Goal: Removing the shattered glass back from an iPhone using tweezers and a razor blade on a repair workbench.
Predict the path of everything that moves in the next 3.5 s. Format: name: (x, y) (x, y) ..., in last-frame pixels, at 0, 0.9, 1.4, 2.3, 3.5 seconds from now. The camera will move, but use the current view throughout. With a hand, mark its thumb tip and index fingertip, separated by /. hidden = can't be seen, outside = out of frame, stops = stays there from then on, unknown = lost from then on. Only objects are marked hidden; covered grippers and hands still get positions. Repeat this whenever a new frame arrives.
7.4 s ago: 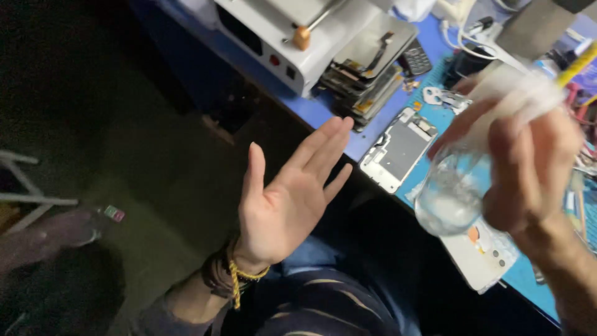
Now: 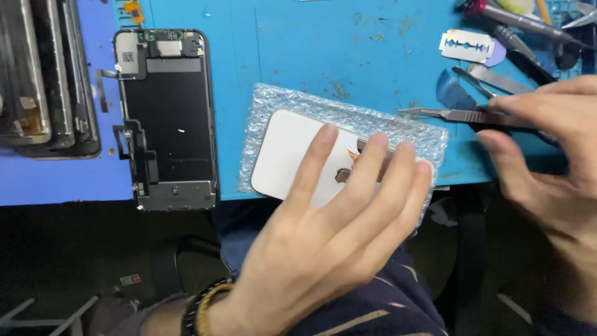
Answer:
white iPhone with shattered back: (334, 168) (317, 172) (322, 175) (323, 158) (338, 174)
bubble wrap sheet: (343, 119) (312, 129) (315, 128) (325, 90) (346, 117)
metal scalpel: (480, 118) (515, 105) (509, 104) (514, 113) hidden
red-capped precision screwdriver: (524, 22) (524, 22) (524, 22) (524, 22) (533, 70)
left hand: (391, 220)/(416, 166) (422, 207)/(455, 181) (411, 225)/(415, 190) (356, 180)/(405, 208) (358, 252)/(363, 229)
right hand: (486, 135)/(505, 107) (536, 134)/(519, 123) (537, 134)/(520, 122) (527, 136)/(513, 126) (518, 100)/(531, 80)

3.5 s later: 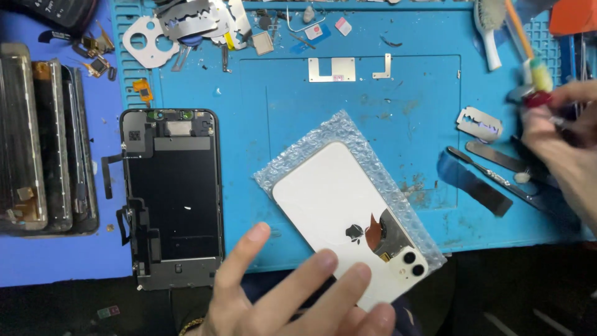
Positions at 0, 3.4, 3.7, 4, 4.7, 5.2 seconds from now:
white iPhone with shattered back: (350, 227) (368, 211) (370, 214) (369, 215) (364, 214) (364, 216)
metal scalpel: hidden hidden (444, 197) (437, 196) (446, 175) (441, 180)
left hand: (373, 318)/(382, 300) (320, 240)/(343, 158) (322, 246)/(347, 161) (320, 249)/(344, 163) stops

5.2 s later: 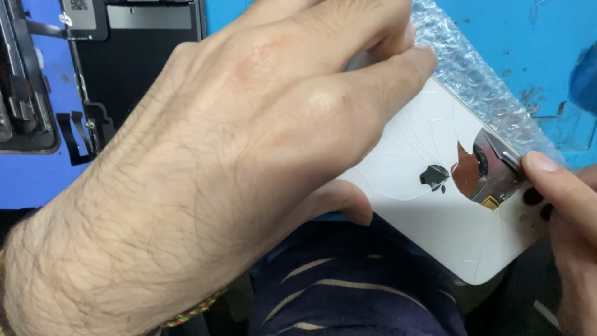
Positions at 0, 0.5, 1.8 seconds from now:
metal scalpel: (513, 161) (511, 158) (505, 150)
left hand: (362, 205)/(429, 49) (364, 207)/(432, 51) (366, 194)/(423, 52)
right hand: (544, 188)/(543, 169) (534, 163)/(539, 197) (538, 198)/(531, 162)

